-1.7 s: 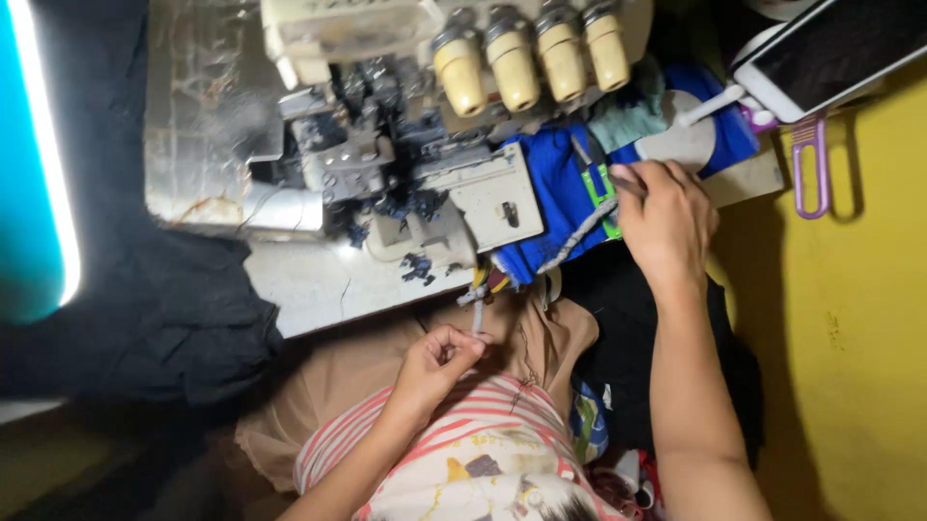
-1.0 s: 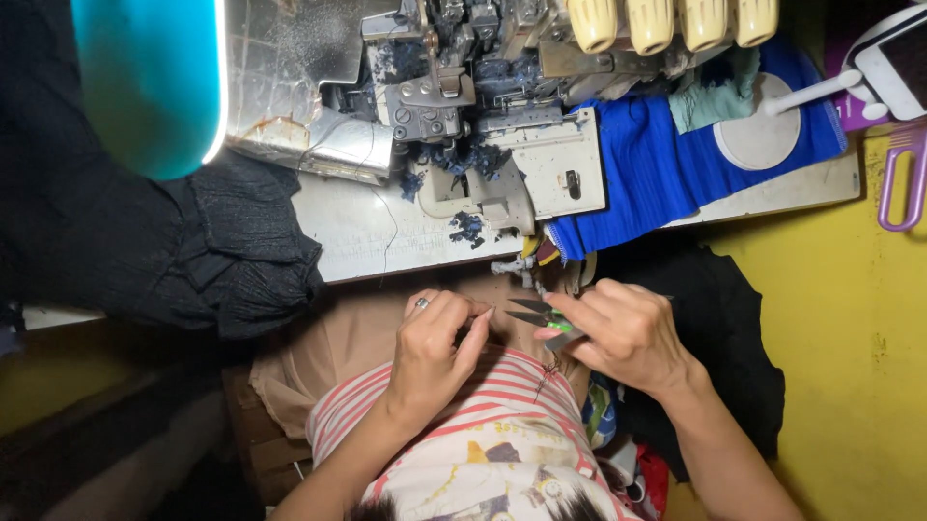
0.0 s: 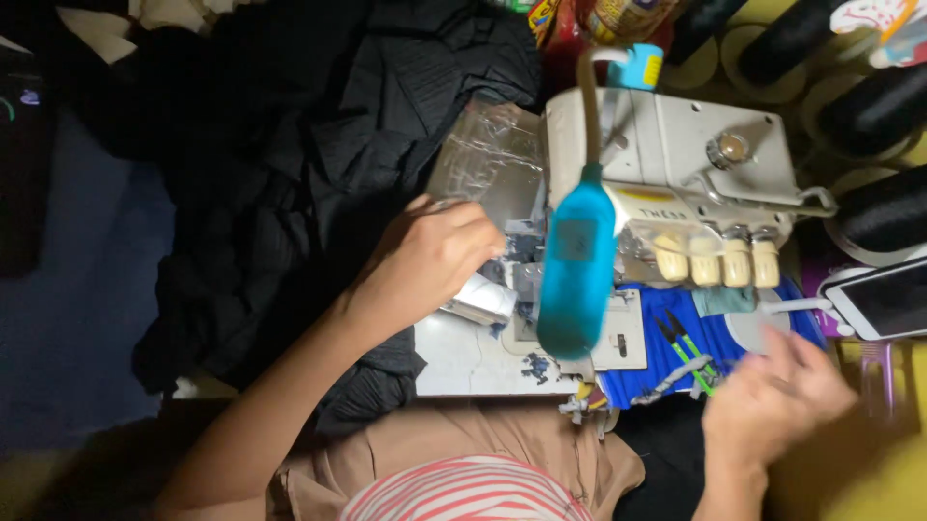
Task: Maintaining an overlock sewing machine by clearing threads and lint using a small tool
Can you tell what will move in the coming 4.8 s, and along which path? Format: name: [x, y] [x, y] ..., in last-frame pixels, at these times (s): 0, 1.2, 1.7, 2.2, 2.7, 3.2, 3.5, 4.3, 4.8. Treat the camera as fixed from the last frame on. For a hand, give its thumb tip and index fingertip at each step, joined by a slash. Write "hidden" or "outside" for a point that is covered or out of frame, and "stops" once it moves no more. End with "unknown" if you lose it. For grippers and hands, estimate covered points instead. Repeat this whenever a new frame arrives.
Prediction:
metal tweezers: [782, 385] [558, 279] [559, 279] [574, 267] [569, 279] [577, 274] [579, 271] [589, 261] [588, 257]
left hand: [496, 242]/[490, 254] [492, 213]/[477, 227] [488, 212]/[475, 227] [486, 209]/[507, 186] [470, 203]/[502, 187] [471, 203]/[503, 187] [470, 201]/[502, 188] [506, 205]/[513, 209] [517, 217]/[507, 220]
right hand: [766, 358]/[756, 328] [549, 284]/[565, 273] [552, 283]/[565, 273] [570, 273]/[584, 272] [550, 259]/[566, 270] [557, 256]/[575, 266] [559, 254]/[575, 262] [570, 250]/[581, 253] [575, 252]/[586, 255]

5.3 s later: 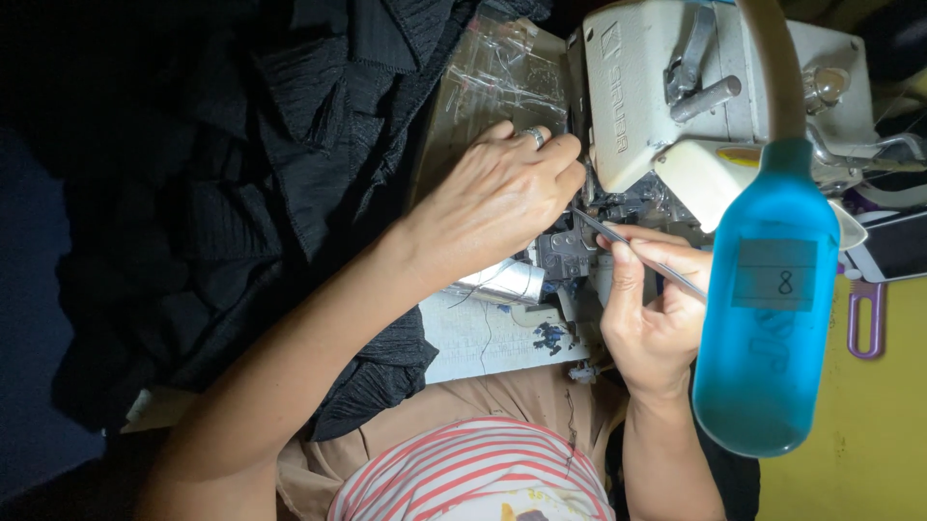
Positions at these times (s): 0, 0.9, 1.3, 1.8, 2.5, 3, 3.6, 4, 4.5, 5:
left hand: [554, 175]/[549, 194] [560, 178]/[552, 194] [561, 180]/[552, 196] [560, 180]/[553, 197] [562, 177]/[555, 192] [560, 174]/[551, 193] [559, 176]/[549, 196] [559, 176]/[548, 196] [565, 181]/[555, 199] [571, 187]/[562, 204]
right hand: [624, 242]/[639, 251] [619, 240]/[638, 249] [616, 238]/[627, 247] [618, 231]/[620, 239] [617, 228]/[624, 235] [623, 226]/[625, 234] [618, 227]/[625, 235] [620, 226]/[625, 234] [617, 224]/[622, 232] [631, 239]/[644, 241]

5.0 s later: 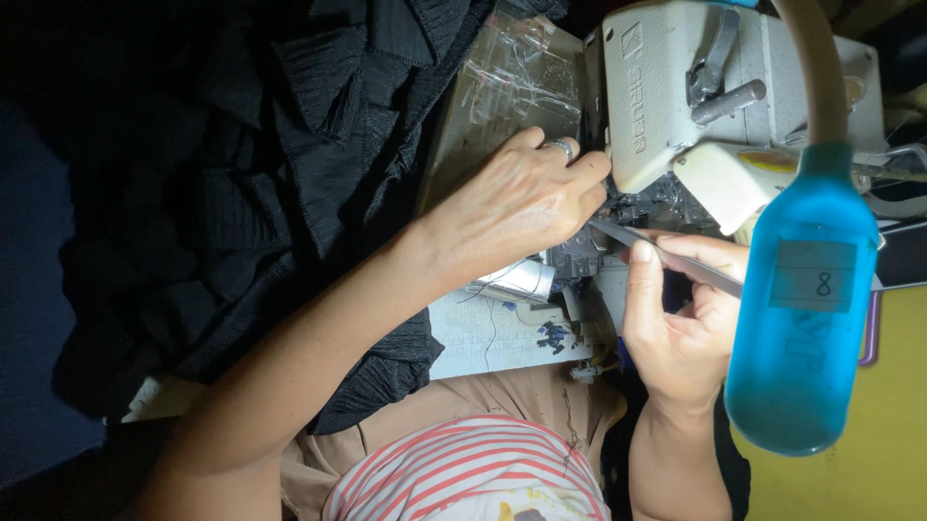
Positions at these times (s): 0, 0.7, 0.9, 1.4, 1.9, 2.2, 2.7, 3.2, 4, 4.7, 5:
metal tweezers: [671, 260] [666, 270] [665, 271] [660, 287] [783, 357] [797, 368] [794, 372] [805, 364] [780, 353] [761, 353] [763, 361]
left hand: [587, 187]/[577, 203] [578, 186]/[570, 198] [571, 175]/[568, 183] [568, 171]/[573, 177] [575, 195]/[562, 202] [572, 200]/[562, 211] [570, 210]/[572, 215] [592, 195]/[576, 204] [584, 190]/[578, 202] [660, 365]/[643, 336] [689, 373]/[685, 341]
right hand: [647, 240]/[660, 242] [631, 245]/[644, 253] [634, 251]/[653, 260] [634, 264]/[639, 277] [750, 329]/[765, 330] [764, 339]/[790, 349] [780, 352]/[803, 362] [790, 343]/[810, 348] [759, 335]/[787, 344] [752, 348]/[771, 342] [747, 359]/[769, 353]

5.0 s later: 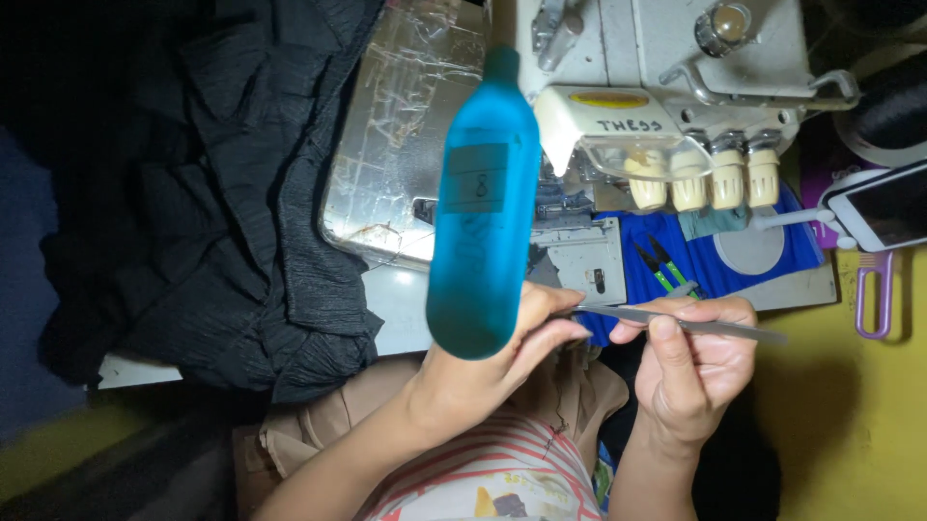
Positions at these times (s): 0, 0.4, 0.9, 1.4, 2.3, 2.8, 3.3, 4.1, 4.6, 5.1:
metal tweezers: [678, 323] [756, 349] [764, 352] [681, 353] [592, 359] [551, 361] [586, 315] [590, 285] hidden hidden
left hand: [572, 331]/[576, 300] [586, 290]/[591, 290] [545, 311]/[563, 286] [480, 255]/[410, 155] [458, 460]/[491, 395] [487, 366]/[488, 367] [476, 323]/[476, 333] [472, 253]/[460, 274] [479, 197]/[482, 207] [475, 196]/[463, 211]
right hand: [662, 321]/[685, 314] [745, 347]/[765, 339] [761, 353]/[775, 346] [701, 346]/[665, 354] [478, 382]/[457, 380] [526, 340]/[501, 366] [580, 287]/[516, 320] [508, 278]/[516, 272] [504, 232]/[500, 221] [509, 217]/[499, 272]

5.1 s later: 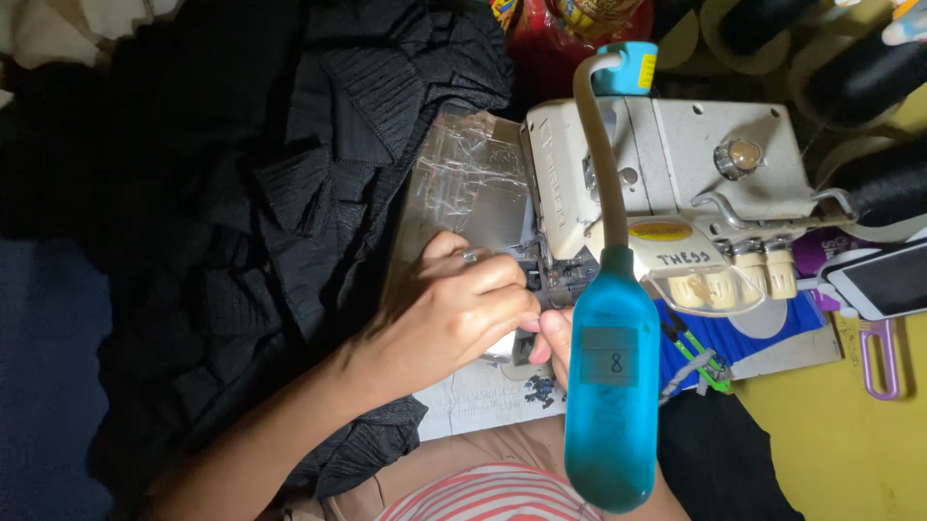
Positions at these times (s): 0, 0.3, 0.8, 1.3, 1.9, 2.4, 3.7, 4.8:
metal tweezers: hidden hidden [651, 379] [686, 366] [646, 352] [643, 343] [592, 340] [589, 334]
left hand: [537, 306]/[525, 318] [530, 327]/[541, 301] [514, 309]/[506, 313] [500, 301]/[507, 313] [503, 305]/[500, 315] [503, 302]/[500, 315] [488, 291]/[502, 287] [493, 317]/[485, 302]
right hand: [551, 308]/[542, 359] [545, 332]/[538, 319] [700, 361]/[604, 296] [663, 362]/[664, 347] [687, 363]/[646, 338] [690, 323]/[627, 298] [563, 313]/[580, 327] [559, 305]/[579, 321]

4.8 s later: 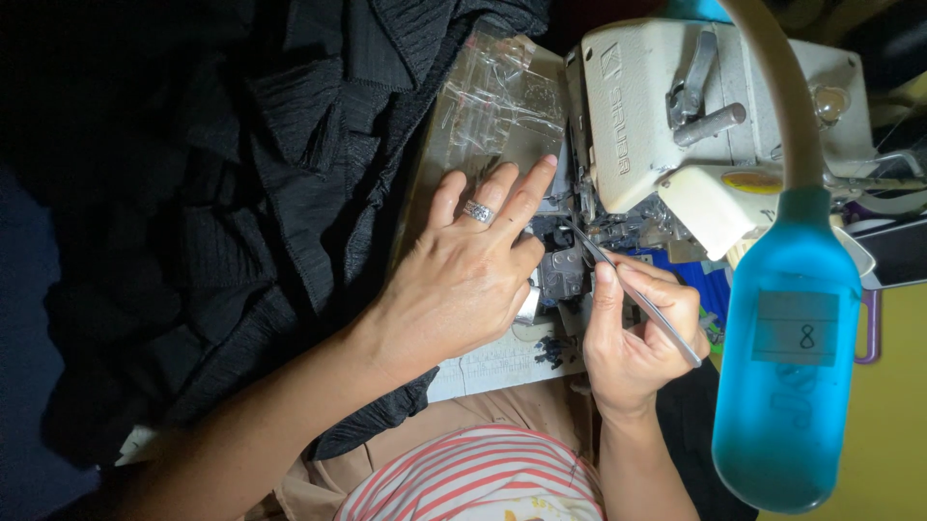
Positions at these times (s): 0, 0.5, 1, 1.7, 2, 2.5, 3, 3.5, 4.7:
left hand: [526, 275]/[516, 258] [524, 273]/[519, 246] [524, 277]/[537, 230] [527, 279]/[539, 228] [536, 272]/[544, 220] [536, 273]/[533, 234] [534, 273]/[532, 233] [533, 276]/[531, 234] [526, 271]/[522, 244]

